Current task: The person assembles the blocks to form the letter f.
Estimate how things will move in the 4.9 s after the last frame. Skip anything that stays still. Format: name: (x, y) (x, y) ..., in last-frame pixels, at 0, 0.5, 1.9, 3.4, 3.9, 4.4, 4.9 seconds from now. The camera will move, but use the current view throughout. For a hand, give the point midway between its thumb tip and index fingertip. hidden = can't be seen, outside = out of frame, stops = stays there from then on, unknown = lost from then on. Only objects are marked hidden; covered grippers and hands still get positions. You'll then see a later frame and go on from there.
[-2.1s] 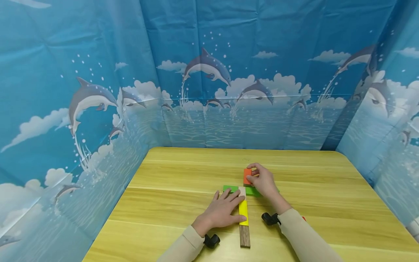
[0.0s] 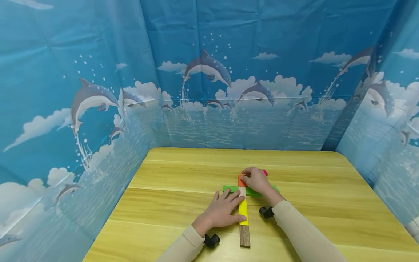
red rectangular block: (299, 221) (299, 221) (299, 221) (293, 227) (293, 225) stops
right hand: (247, 175) (253, 172) (282, 191) (291, 220) (292, 223) (290, 222) (289, 217)

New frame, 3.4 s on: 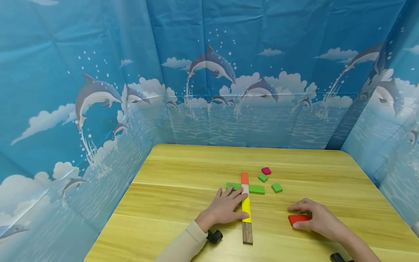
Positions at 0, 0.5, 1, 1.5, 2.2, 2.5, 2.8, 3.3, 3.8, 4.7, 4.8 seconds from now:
red rectangular block: (299, 220) (299, 218) (298, 217) (296, 217) (289, 210) (285, 204) (280, 198) (272, 189) (264, 178) (255, 169) (255, 168)
right hand: (295, 215) (297, 219) (295, 218) (293, 213) (291, 204) (289, 198) (285, 194) (276, 184) (269, 174) (261, 165) (261, 164)

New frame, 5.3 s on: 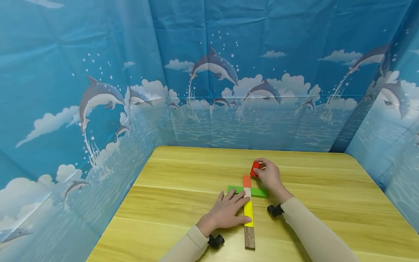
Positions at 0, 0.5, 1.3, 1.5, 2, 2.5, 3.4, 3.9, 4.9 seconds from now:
right hand: (261, 165) (258, 163) (258, 165) (258, 165) (257, 166) (257, 167) (263, 167) (268, 175) (271, 181)

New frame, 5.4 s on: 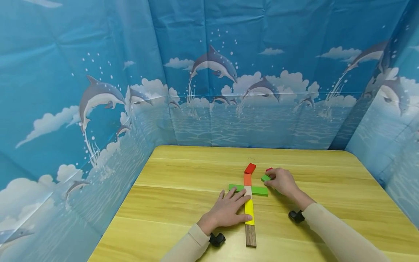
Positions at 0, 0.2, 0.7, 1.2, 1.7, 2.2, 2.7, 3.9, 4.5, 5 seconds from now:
small green square block: (265, 178) (266, 178) (265, 178) (265, 177) (264, 173) (264, 169) (261, 167) (259, 164) stops
right hand: (271, 178) (271, 179) (271, 179) (271, 177) (271, 172) (270, 168) (268, 166) (266, 162) stops

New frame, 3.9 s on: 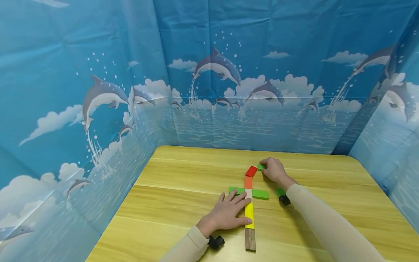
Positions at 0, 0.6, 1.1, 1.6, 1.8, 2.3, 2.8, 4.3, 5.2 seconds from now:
right hand: (267, 166) (267, 166) (267, 166) (270, 165) (272, 165) (277, 171) (277, 174) stops

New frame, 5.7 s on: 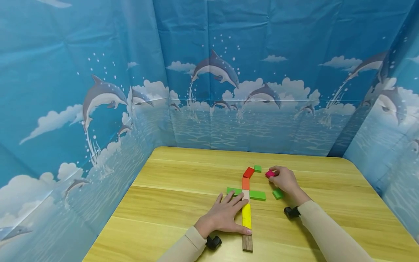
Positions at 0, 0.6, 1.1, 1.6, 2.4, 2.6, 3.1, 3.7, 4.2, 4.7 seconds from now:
right hand: (275, 174) (273, 171) (272, 171) (271, 172) (271, 172) (272, 172) (274, 174) (277, 184) (279, 190) (282, 192)

